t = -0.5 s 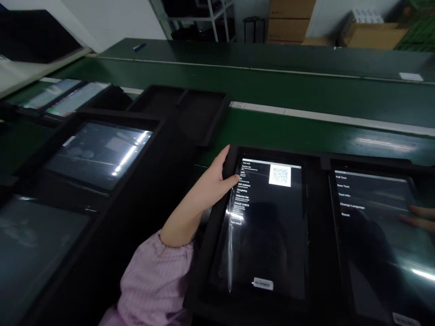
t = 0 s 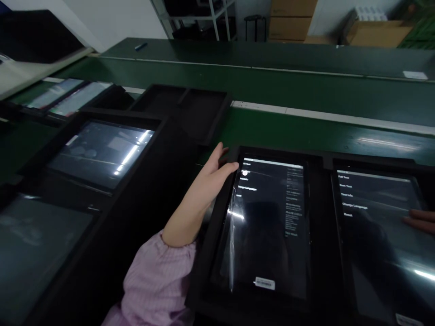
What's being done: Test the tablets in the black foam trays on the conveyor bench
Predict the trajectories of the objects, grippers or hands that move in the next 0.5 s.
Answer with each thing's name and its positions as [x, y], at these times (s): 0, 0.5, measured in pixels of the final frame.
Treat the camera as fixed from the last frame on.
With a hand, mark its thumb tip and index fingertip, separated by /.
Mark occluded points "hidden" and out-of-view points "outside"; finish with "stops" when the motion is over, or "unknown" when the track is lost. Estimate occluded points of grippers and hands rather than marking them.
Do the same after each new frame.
left hand: [240, 163]/[226, 142] [250, 166]/[241, 146]

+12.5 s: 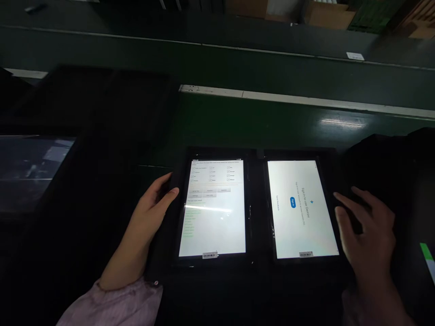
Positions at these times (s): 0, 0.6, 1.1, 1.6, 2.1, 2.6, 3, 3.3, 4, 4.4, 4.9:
right hand: [334, 207]/[330, 197] [288, 218]/[283, 206] [275, 223]/[270, 209] [290, 218]/[283, 206] [302, 217]/[295, 204] [289, 215]/[281, 204] [293, 216]/[285, 203] [277, 223]/[271, 209] [315, 212]/[310, 199] [324, 213]/[312, 209] [323, 213]/[311, 210]

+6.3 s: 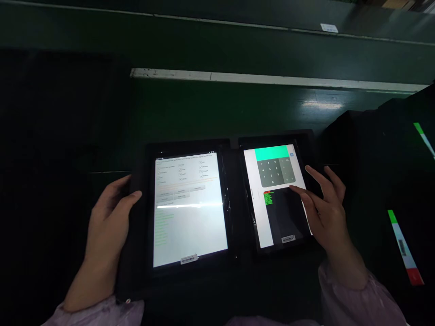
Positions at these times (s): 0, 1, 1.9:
right hand: [301, 194]/[289, 187] [299, 197]/[288, 187] [303, 179]/[302, 181]

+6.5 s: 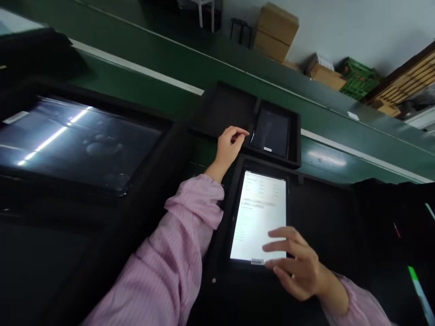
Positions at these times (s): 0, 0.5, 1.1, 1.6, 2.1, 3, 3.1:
left hand: [244, 138]/[250, 137] [245, 159]/[250, 158] [230, 192]/[232, 183] [230, 191]/[232, 183] [228, 186]/[219, 203] [233, 190]/[214, 216] [232, 190]/[214, 215]
right hand: [278, 255]/[269, 259] [281, 254]/[271, 257] [281, 269]/[266, 259] [286, 257]/[274, 249] [293, 250]/[281, 246] [286, 250]/[274, 238] [285, 250]/[274, 237]

